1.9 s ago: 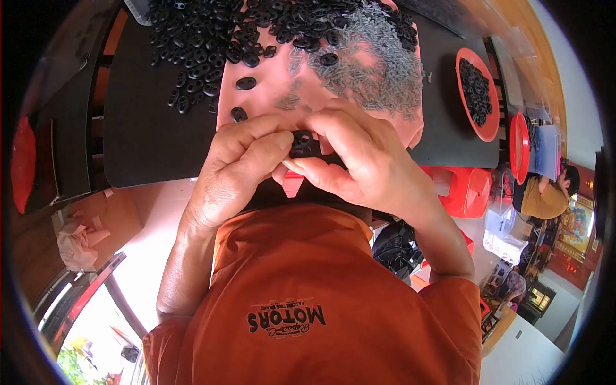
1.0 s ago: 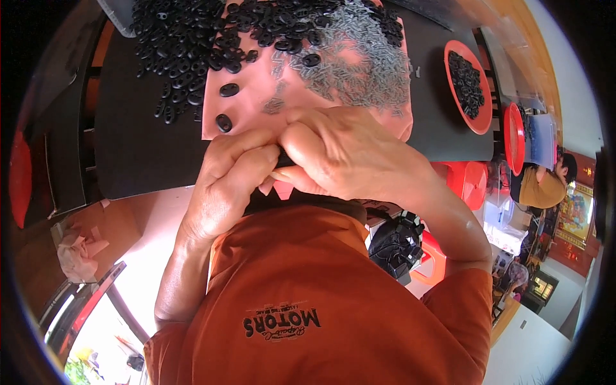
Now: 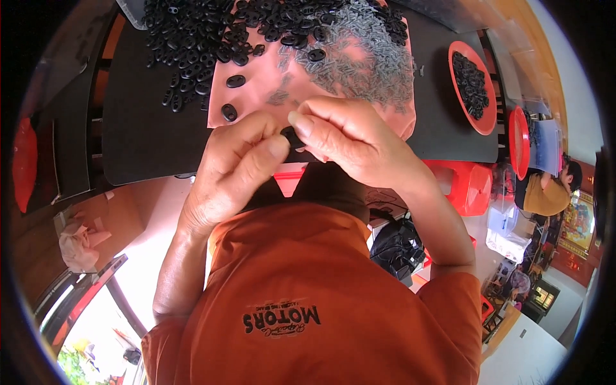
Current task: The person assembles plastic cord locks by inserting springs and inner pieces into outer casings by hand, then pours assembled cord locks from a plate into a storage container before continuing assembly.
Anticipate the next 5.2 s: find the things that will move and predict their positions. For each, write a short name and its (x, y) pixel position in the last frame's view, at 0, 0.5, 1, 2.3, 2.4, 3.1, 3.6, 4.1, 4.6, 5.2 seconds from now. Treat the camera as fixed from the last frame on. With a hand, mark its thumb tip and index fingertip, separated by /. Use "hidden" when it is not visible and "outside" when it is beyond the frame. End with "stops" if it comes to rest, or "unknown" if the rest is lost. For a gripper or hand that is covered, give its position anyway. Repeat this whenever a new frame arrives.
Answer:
black oval cord lock: (293, 138) (310, 145) hidden hidden hidden hidden hidden hidden hidden hidden
black cord lock inner piece: hidden hidden hidden hidden hidden (249, 142) (264, 152) hidden hidden (288, 149)
left hand: (282, 140)/(275, 150) (319, 161)/(293, 152) (311, 162)/(278, 164) (305, 157)/(292, 162) (304, 155)/(290, 163) (234, 141)/(259, 141) (257, 159)/(279, 170) (280, 185)/(290, 191) (286, 181)/(286, 180) (272, 155)/(272, 155)
right hand: (294, 124)/(310, 142) (321, 130)/(321, 148) (485, 74)/(483, 80) (285, 53)/(281, 45) (284, 44)/(279, 37) (262, 152)/(257, 123) (272, 160)/(279, 144) (284, 168)/(301, 161) (300, 167)/(306, 157) (315, 108)/(307, 98)

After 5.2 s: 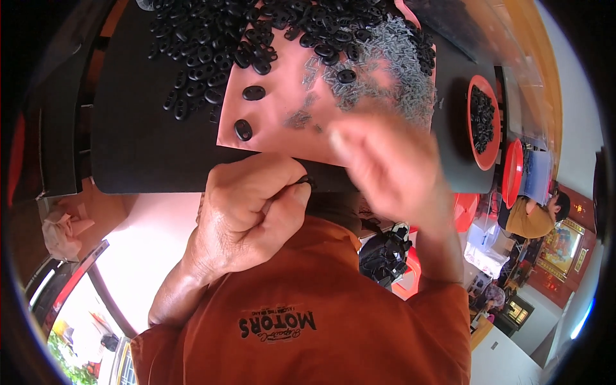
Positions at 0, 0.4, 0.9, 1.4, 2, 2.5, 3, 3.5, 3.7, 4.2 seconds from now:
black cord lock inner piece: (307, 182) (310, 179) (309, 180) (301, 165) (275, 156) (272, 151) (296, 156) (293, 162) (295, 164) (308, 173)
small metal spring: hidden hidden hidden hidden hidden hidden (307, 155) (313, 162) (315, 165) (321, 171)
left hand: (288, 186)/(289, 186) (295, 182)/(296, 188) (295, 183)/(292, 187) (289, 171)/(292, 176) (269, 163)/(298, 147) (259, 150)/(288, 144) (292, 159)/(302, 159) (299, 166)/(298, 169) (295, 170)/(297, 169) (299, 178)/(296, 181)
right hand: (343, 143)/(339, 133) (340, 65)/(328, 56) (347, 88)/(335, 80) (343, 83)/(343, 76) (318, 138)/(316, 129) (310, 142)/(326, 142) (311, 147)/(327, 150) (302, 158)/(320, 161) (301, 159)/(322, 166) (274, 47)/(273, 43)

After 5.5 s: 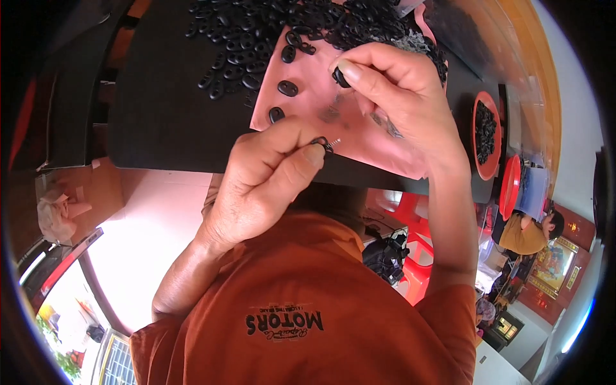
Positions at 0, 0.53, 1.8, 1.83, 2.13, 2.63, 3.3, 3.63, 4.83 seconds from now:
black oval cord lock casing: (342, 77) (313, 78) (310, 89) stops
black oval cord lock casing: hidden hidden (293, 39) (295, 40) (305, 92) (325, 110) (351, 135) (345, 136) (331, 139)
left hand: (316, 152)/(316, 165) (312, 153)/(315, 165) (311, 155)/(316, 166) (311, 155)/(316, 166) (317, 147)/(318, 152) (312, 144)/(322, 148) (311, 147)/(321, 156) (318, 147)/(322, 157) (306, 140)/(315, 154)
right hand: (342, 68)/(333, 69) (340, 68)/(329, 61) (300, 41)/(300, 37) (302, 42)/(301, 39) (314, 91)/(311, 88) (321, 125)/(314, 134) (357, 124)/(351, 141) (346, 129)/(356, 146) (315, 160)/(334, 120)

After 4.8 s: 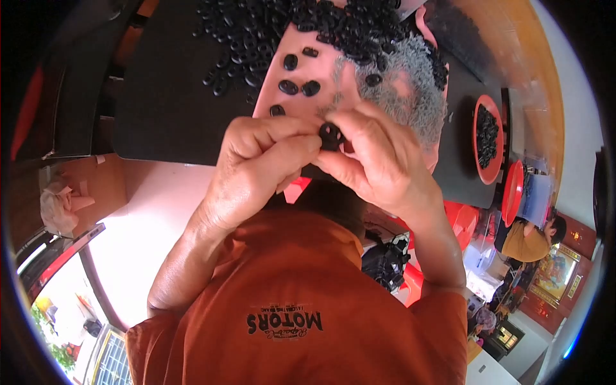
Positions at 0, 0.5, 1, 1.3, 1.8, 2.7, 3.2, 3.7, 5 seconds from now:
black oval cord lock casing: (330, 136) (329, 147) (328, 163) (325, 167) (325, 165) (332, 167) hidden hidden hidden
left hand: (305, 135)/(314, 151) (316, 127)/(317, 157) (315, 149)/(310, 175) (315, 154)/(308, 179) (308, 151)/(305, 176) (314, 162)/(306, 177) (330, 167)/(306, 184) (332, 168)/(305, 186) (332, 176)/(309, 185)
right hand: (315, 157)/(332, 116) (319, 162)/(341, 131) (311, 180)/(344, 152) (312, 182)/(345, 160) (308, 188)/(339, 158) (325, 176)/(343, 164) (503, 128)/(499, 131) (438, 87)/(436, 80) (325, 62)/(323, 51)

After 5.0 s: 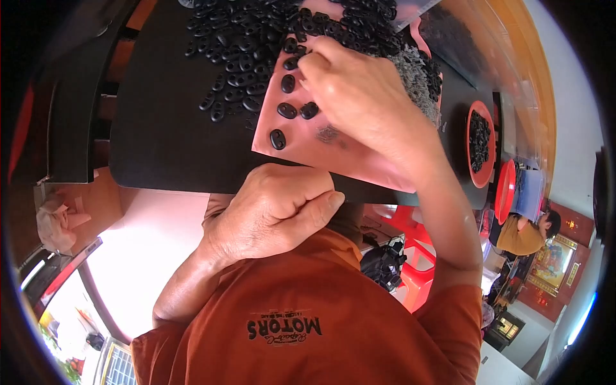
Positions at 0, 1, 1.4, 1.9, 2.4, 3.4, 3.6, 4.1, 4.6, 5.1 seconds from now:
left hand: (334, 198)/(311, 206) (284, 147)/(297, 149) (294, 176)/(307, 168) (307, 187)/(317, 180) (312, 188)/(310, 191) (315, 190)/(312, 193) (314, 190)/(311, 192) (314, 191)/(309, 191) (316, 189)/(313, 192) (310, 186)/(314, 188)
right hand: (323, 80)/(321, 68) (321, 173)/(329, 156) (317, 175)/(335, 166) (327, 182)/(345, 181) (358, 71)/(350, 59) (355, 83)/(352, 75) (352, 79)/(347, 69) (368, 86)/(359, 77) (363, 87)/(363, 83) (364, 91)/(366, 89)

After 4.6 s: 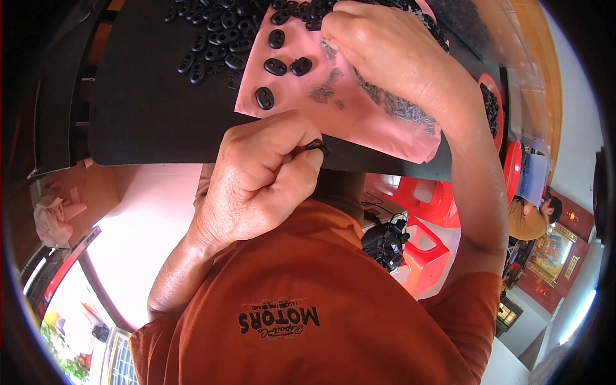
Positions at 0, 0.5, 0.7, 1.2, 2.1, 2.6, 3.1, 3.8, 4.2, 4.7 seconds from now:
black cord lock inner piece: (319, 147) (315, 139) (308, 128) (292, 113) (301, 111) (310, 118) (302, 130) (318, 144) (320, 148) (319, 150)
small metal spring: hidden (336, 35) (327, 49) (327, 61) (328, 91) (314, 111) (321, 124) (329, 139) (331, 143) (331, 144)
black oval cord lock casing: (280, 17) (280, 17) (280, 17) (280, 17) (280, 17) (280, 17) (280, 17) (276, 21) (279, 18) (293, 37)
left hand: (307, 155)/(303, 157) (299, 150)/(304, 154) (296, 140)/(307, 147) (283, 115)/(312, 99) (285, 119)/(304, 119) (300, 127)/(313, 127) (301, 135)/(303, 144) (307, 152)/(309, 156) (309, 158)/(310, 156) (307, 158)/(308, 158)
right hand: (359, 43)/(359, 40) (360, 45)/(362, 44) (342, 64)/(346, 64) (324, 96)/(336, 87) (333, 81)/(338, 92) (317, 92)/(334, 103) (308, 123)/(331, 126) (295, 17)/(293, 13) (314, 25)/(303, 14) (327, 36)/(320, 27)

